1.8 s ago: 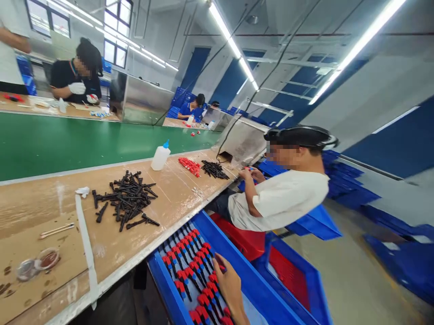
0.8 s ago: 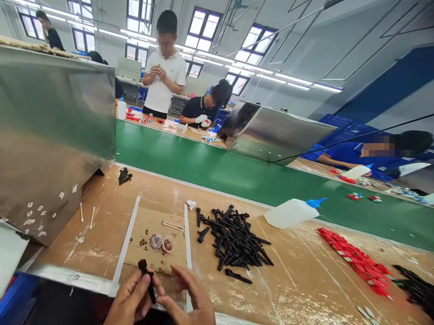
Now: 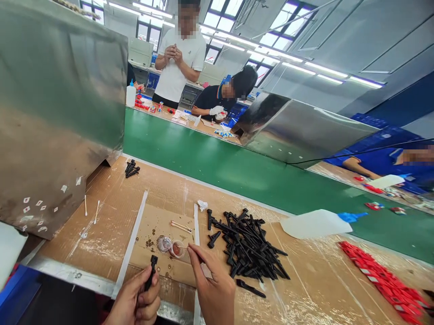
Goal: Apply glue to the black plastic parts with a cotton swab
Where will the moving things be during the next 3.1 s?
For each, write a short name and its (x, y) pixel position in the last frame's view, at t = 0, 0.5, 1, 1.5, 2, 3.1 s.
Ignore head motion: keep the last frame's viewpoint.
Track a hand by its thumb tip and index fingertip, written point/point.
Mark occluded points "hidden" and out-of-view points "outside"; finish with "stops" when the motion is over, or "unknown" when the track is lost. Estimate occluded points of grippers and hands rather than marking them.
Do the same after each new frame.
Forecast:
cotton swab: (183, 247) (187, 252) (165, 264) stops
right hand: (191, 255)/(189, 247) (195, 259)/(195, 250) (175, 272)/(173, 261) (171, 272)/(169, 263) (171, 272)/(169, 264) (176, 273)/(176, 263)

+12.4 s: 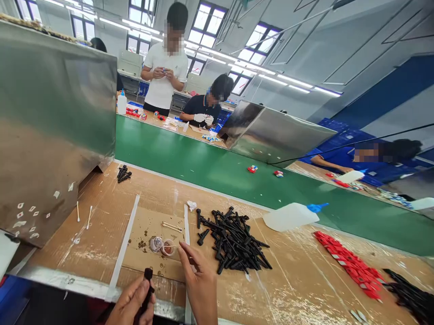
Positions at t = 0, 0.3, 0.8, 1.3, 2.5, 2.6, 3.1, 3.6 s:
black plastic part: (145, 287) (146, 278) (146, 274) (146, 276) (146, 277) stops
cotton swab: (174, 246) (164, 245) (178, 247) (161, 263) (157, 264) (157, 264) (158, 265) (173, 247)
left hand: (147, 280)/(153, 295) (143, 269)/(152, 288) (146, 263)/(150, 284) (146, 263)/(150, 285) (145, 265)/(151, 288) (145, 266)/(151, 287) (145, 265)/(151, 287) (143, 268)/(149, 289)
right hand: (181, 252)/(179, 244) (172, 250)/(169, 244) (185, 253)/(185, 246) (170, 271)/(168, 262) (166, 270)/(163, 263) (166, 269)/(163, 263) (166, 272)/(164, 264) (178, 252)/(180, 248)

